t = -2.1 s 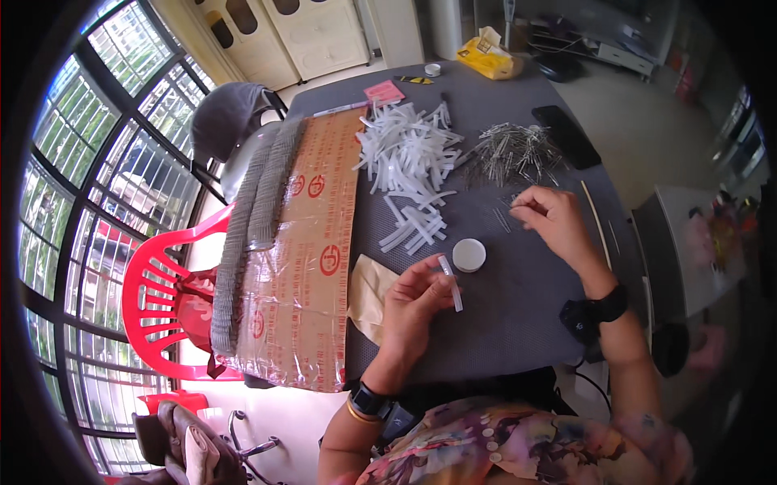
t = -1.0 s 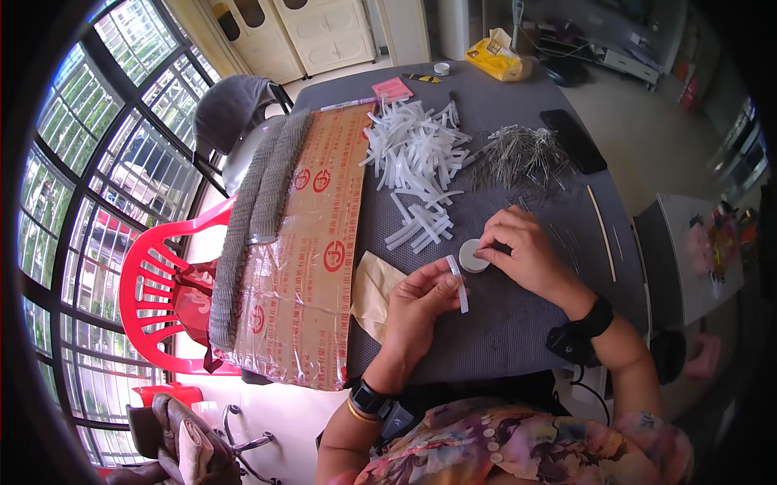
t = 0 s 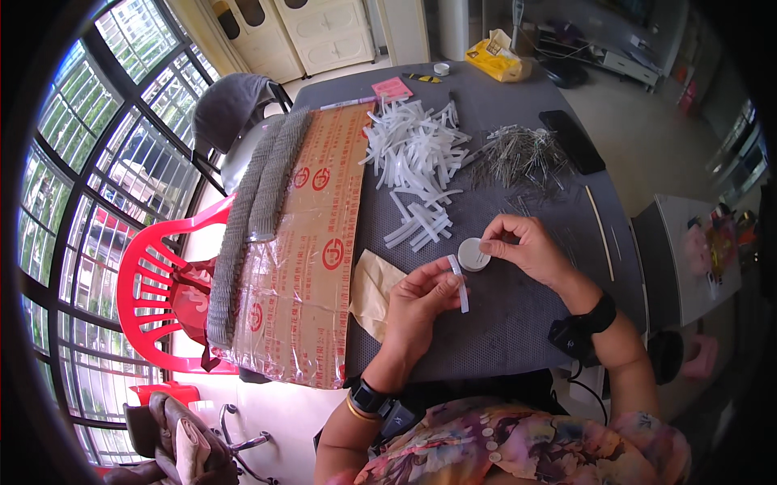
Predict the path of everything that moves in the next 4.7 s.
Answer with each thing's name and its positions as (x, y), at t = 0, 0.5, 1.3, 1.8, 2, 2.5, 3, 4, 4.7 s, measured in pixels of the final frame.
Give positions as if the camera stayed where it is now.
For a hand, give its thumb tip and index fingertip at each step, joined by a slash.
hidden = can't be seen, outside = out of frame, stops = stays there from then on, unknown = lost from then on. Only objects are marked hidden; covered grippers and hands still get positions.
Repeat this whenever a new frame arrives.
thin metal pin: (480, 255) (466, 260) (462, 257) (451, 258) (453, 256) (452, 258) (459, 252) (456, 251) hidden
right hand: (482, 247)/(487, 245) (474, 256)/(478, 252) (487, 268)/(478, 221) (493, 227)/(501, 221) (501, 231)/(505, 227) (501, 244)/(498, 233) (505, 240)/(495, 230) (480, 252)/(490, 246) (479, 252)/(480, 250)

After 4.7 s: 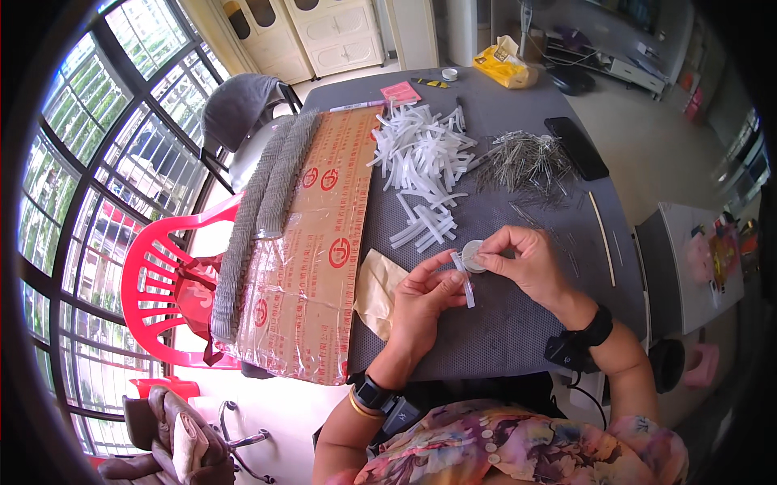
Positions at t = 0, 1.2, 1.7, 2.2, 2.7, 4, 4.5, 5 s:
translucent white plastic strip: (465, 279) (467, 282) (450, 289) (452, 273) (453, 277) (461, 279) stops
thin metal pin: hidden hidden hidden (505, 212) (475, 255) (467, 265) hidden hidden
right hand: (481, 253)/(483, 251) (526, 215)/(528, 204) (513, 214)/(517, 216) (508, 215)/(509, 214) (481, 253)/(488, 246) (477, 261)/(483, 261) (526, 216)/(531, 208) (525, 199)/(524, 198)

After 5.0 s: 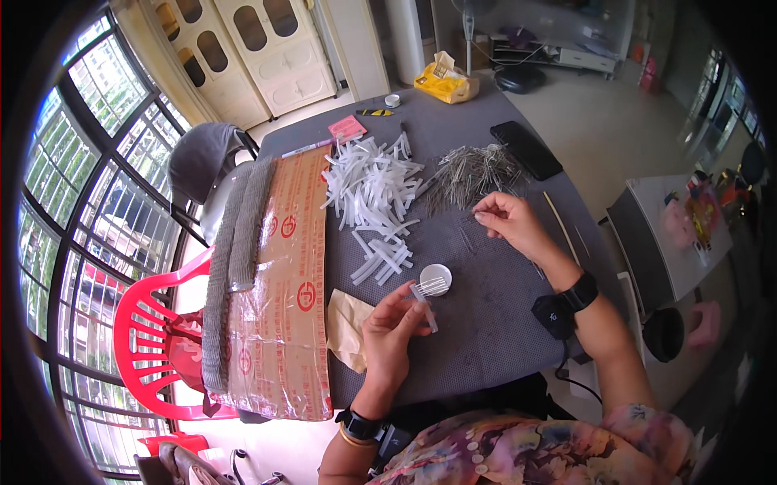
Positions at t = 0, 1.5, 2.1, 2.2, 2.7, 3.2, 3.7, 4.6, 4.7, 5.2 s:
translucent white plastic strip: (426, 308) (420, 297) (421, 298) (417, 299) (424, 304) (412, 306) (403, 304) (412, 295) (413, 294) (419, 294)
thin metal pin: (472, 215) (427, 288) (424, 289) (421, 292) hidden hidden hidden hidden hidden hidden
thin metal pin: hidden hidden hidden hidden hidden hidden hidden (437, 275) (440, 270) (425, 289)
left hand: (420, 303)/(412, 280) (412, 299)/(404, 277) (414, 300)/(407, 277) (410, 300)/(402, 278) (420, 303)/(412, 281) (412, 301)/(403, 282) (403, 302)/(398, 284) (409, 296)/(402, 277) stops
right hand: (478, 212)/(477, 212) (438, 277)/(442, 276) (433, 282)/(438, 280) (433, 285)/(438, 285) (439, 291)/(448, 280) (503, 247)/(505, 244) (480, 233)/(487, 230) (443, 269)/(449, 262) (441, 263)/(449, 259) (434, 282)/(441, 280)

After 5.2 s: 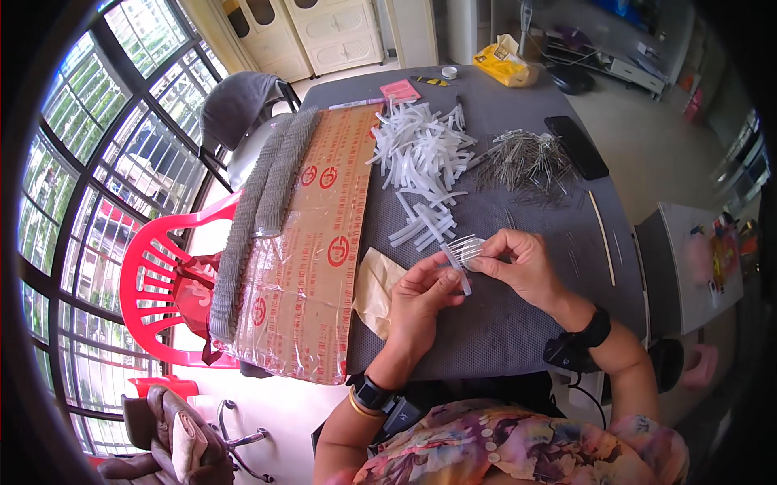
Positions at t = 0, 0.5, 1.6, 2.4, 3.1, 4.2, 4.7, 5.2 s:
translucent white plastic strip: (458, 268) (455, 271) (446, 264) (450, 262) (454, 262) (452, 265) (442, 270) (442, 266)
thin metal pin: hidden hidden (499, 228) (475, 254) (469, 262) (467, 263) hidden hidden
right hand: (477, 257)/(483, 257) (478, 263)/(484, 266) (502, 227)/(504, 227) (484, 248)/(491, 243) (481, 255)/(484, 254) (478, 256)/(483, 256) (557, 242)/(568, 220) (530, 223)/(533, 221)

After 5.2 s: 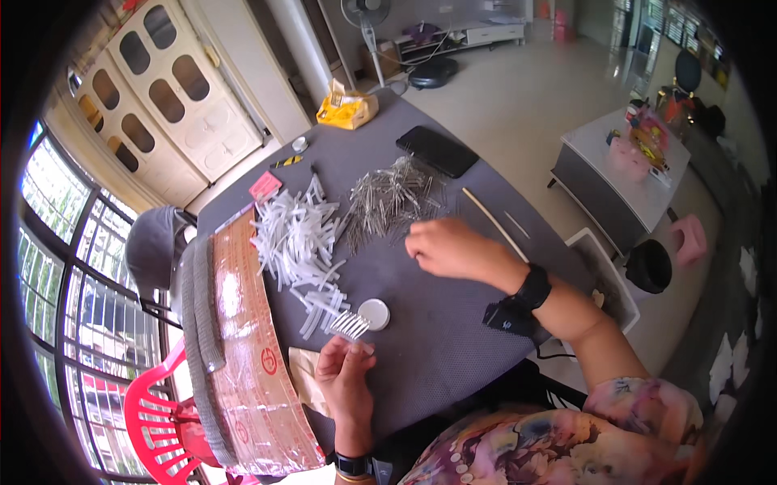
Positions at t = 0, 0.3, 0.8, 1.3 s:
right hand: (416, 256)/(418, 252) (404, 283)/(405, 276) (377, 278)/(376, 275) (377, 308)/(382, 299)

